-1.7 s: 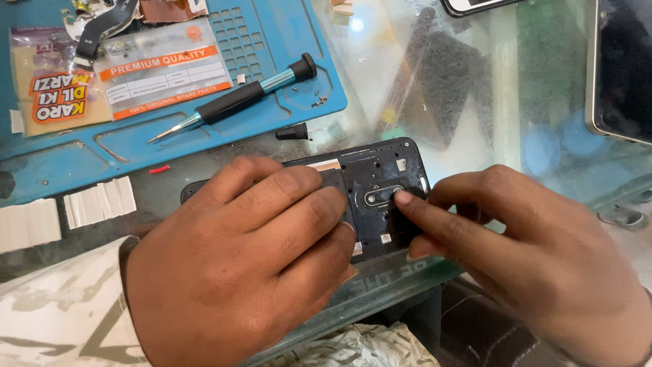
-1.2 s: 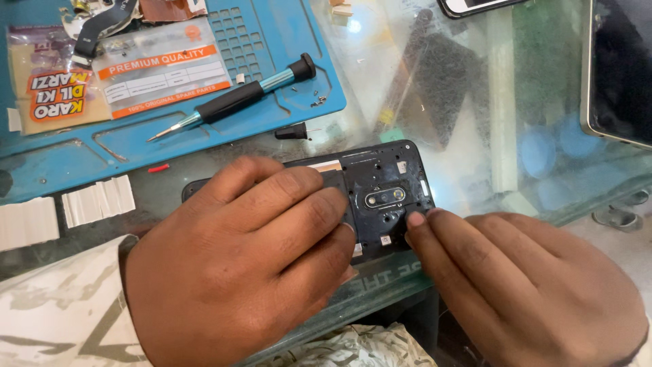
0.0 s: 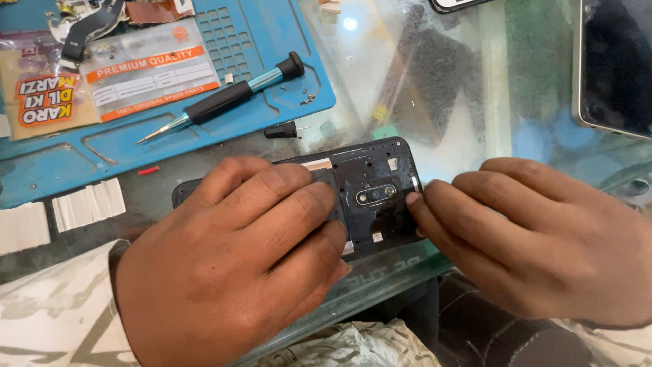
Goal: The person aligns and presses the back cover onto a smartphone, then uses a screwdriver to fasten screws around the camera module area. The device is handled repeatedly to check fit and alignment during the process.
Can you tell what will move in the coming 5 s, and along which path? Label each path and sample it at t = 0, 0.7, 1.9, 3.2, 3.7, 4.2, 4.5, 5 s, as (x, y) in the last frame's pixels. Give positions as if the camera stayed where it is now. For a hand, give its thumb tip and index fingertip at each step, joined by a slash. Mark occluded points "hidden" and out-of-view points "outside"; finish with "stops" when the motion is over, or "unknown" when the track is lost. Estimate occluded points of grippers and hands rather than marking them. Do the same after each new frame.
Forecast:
black smartphone with exposed back: (304, 209) (306, 211) (307, 200) (314, 204) (401, 189) (387, 147) (410, 213) (411, 218)
left hand: (339, 275)/(338, 231) (339, 275)/(339, 231) (406, 253)/(399, 210) (400, 228)/(417, 195) (372, 230)/(377, 210) (396, 242)/(385, 200) (359, 231)/(380, 194) (397, 230)/(399, 187)
right hand: (461, 241)/(424, 200) (444, 229)/(426, 213) (415, 258)/(416, 174) (420, 249)/(422, 176) (413, 253)/(418, 170) (415, 251)/(414, 168) (414, 255)/(415, 169) (413, 250)/(413, 161)

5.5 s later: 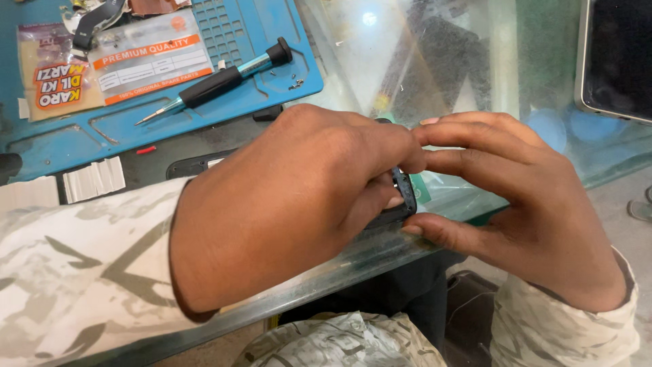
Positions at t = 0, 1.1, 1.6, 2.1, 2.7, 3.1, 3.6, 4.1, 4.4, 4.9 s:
black smartphone with exposed back: (397, 204) (291, 193) (288, 193) (302, 182) (325, 193) (304, 194) (285, 200) stops
blue and black precision screwdriver: (217, 85) (217, 85) (217, 85) (217, 85) (217, 85) (246, 96) outside (112, 118) (100, 98) (87, 98)
left hand: (389, 200)/(400, 174) (389, 198)/(384, 191) (386, 207)/(383, 192) (359, 241)/(378, 191) (183, 143)/(148, 100) (238, 140)/(212, 92) (180, 48)/outside (163, 111)/(146, 65) (150, 106)/(135, 54) (148, 100)/(125, 45)
right hand: (405, 235)/(405, 158) (404, 235)/(402, 160) (404, 234)/(398, 158) (420, 224)/(411, 146) (435, 222)/(407, 188) (412, 228)/(379, 185) (396, 198)/(360, 126) (292, 83)/(287, 61) (295, 105)/(300, 82) (283, 105)/(291, 87)

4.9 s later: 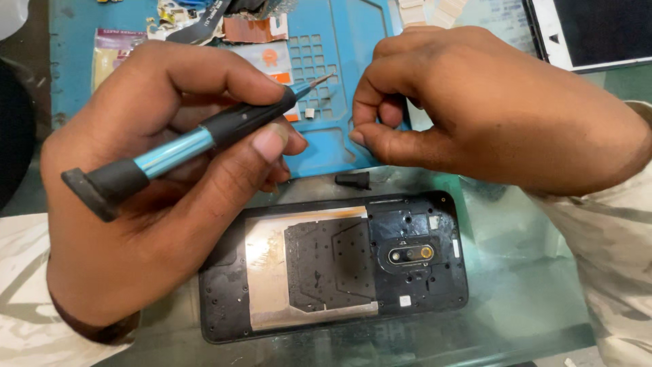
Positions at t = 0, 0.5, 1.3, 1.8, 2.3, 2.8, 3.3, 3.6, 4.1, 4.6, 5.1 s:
black smartphone with exposed back: (333, 266) (333, 266) (333, 266) (333, 266) (333, 266) (361, 236) (363, 231) (376, 228) (376, 221) (393, 214) (403, 224)
blue and black precision screwdriver: (224, 128) (253, 151) (257, 158) (262, 158) (248, 163) (445, 145) (459, 172) (466, 190) (480, 199) (514, 200) (553, 222)
tiny metal screw: (352, 133) (429, 294) (422, 249) (425, 249) hidden hidden hidden hidden hidden hidden hidden
left hand: (271, 136)/(262, 85) (296, 145)/(288, 98) (297, 144)/(295, 100) (296, 154)/(296, 110) (324, 175)/(327, 126) (448, 198)/outside (451, 214)/(471, 40) (489, 243)/(553, 74) (567, 256)/outside (534, 287)/(631, 150) (528, 280)/(624, 169)
right hand: (366, 144)/(376, 127) (441, 298)/(437, 268) (445, 261)/(431, 239) (444, 259)/(431, 240) (452, 266)/(441, 202) (445, 298)/(439, 183) (453, 297)/(461, 224) (450, 296)/(447, 198) (445, 296)/(444, 186) (453, 299)/(455, 195) (449, 285)/(455, 200)

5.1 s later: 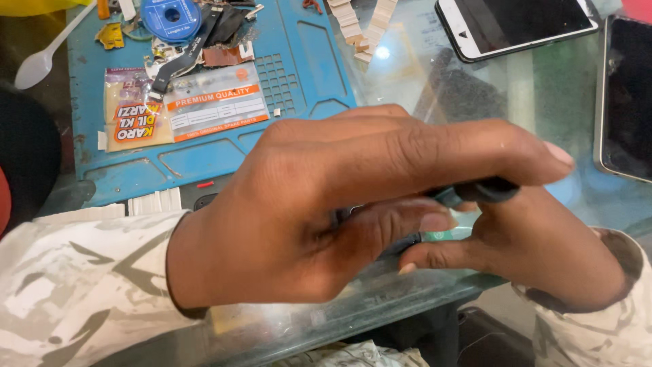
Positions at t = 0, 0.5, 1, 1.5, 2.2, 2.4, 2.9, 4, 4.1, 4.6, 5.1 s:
black smartphone with exposed back: (348, 216) (214, 193) (220, 192) (221, 190) (387, 232) (374, 229) (335, 220) (291, 225) stops
blue and black precision screwdriver: (458, 194) hidden hidden hidden (426, 208) (416, 203) (410, 134) (235, 25) stops
left hand: (443, 249)/(498, 139) (469, 268)/(575, 201) (464, 265)/(602, 225) (456, 247)/(622, 228) (384, 202)/(534, 175) (381, 216)/(512, 180) (346, 156)/(402, 90) (250, 38)/outside (252, 35)/outside (255, 39)/outside (248, 33)/outside
right hand: (408, 269)/(406, 189) (413, 251)/(401, 164) (412, 241)/(420, 159) (409, 228)/(407, 170) (408, 260)/(411, 184) (409, 248)/(415, 164) (396, 255)/(387, 158) (401, 269)/(376, 168) stops

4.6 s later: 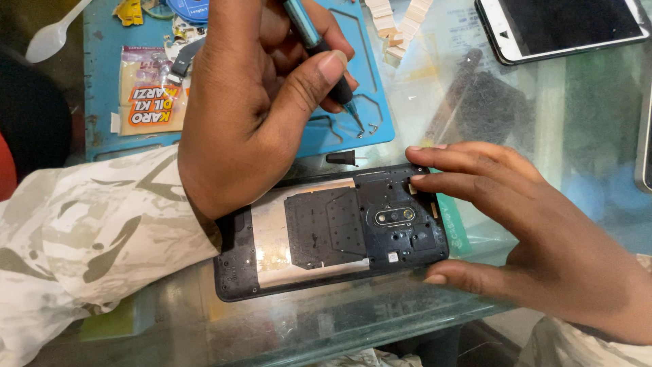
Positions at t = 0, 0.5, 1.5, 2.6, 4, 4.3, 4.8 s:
blue and black precision screwdriver: (317, 49) (314, 47) (319, 46) (322, 49) (330, 33) stops
tiny metal screw: (361, 134) (361, 134) (364, 129) (362, 124) (374, 106) stops
left hand: (331, 60)/outside (325, 54)/outside (320, 65)/(305, 16) (328, 65)/(307, 7) (325, 59)/(311, 10) (324, 59)/(314, 14) (326, 59)/(316, 19)
right hand: (434, 282)/(414, 184) (433, 282)/(414, 185) (435, 281)/(414, 183) (435, 288)/(415, 185) (396, 114)/(382, 98) (389, 124)/(383, 100) (383, 114)/(381, 102)

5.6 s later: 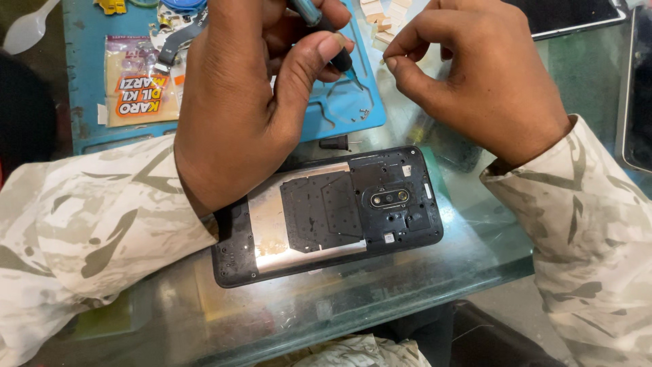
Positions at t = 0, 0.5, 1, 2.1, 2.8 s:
tiny metal screw: hidden hidden hidden (377, 78) (365, 95)
left hand: (312, 50)/outside (315, 51)/(298, 6) (304, 54)/(282, 5) (312, 59)/(291, 9) (304, 65)/(286, 10)
right hand: (402, 68)/(404, 59) (398, 52)/(402, 51) (430, 14)/(432, 17) (392, 84)/(397, 70) (384, 90)/(393, 78)

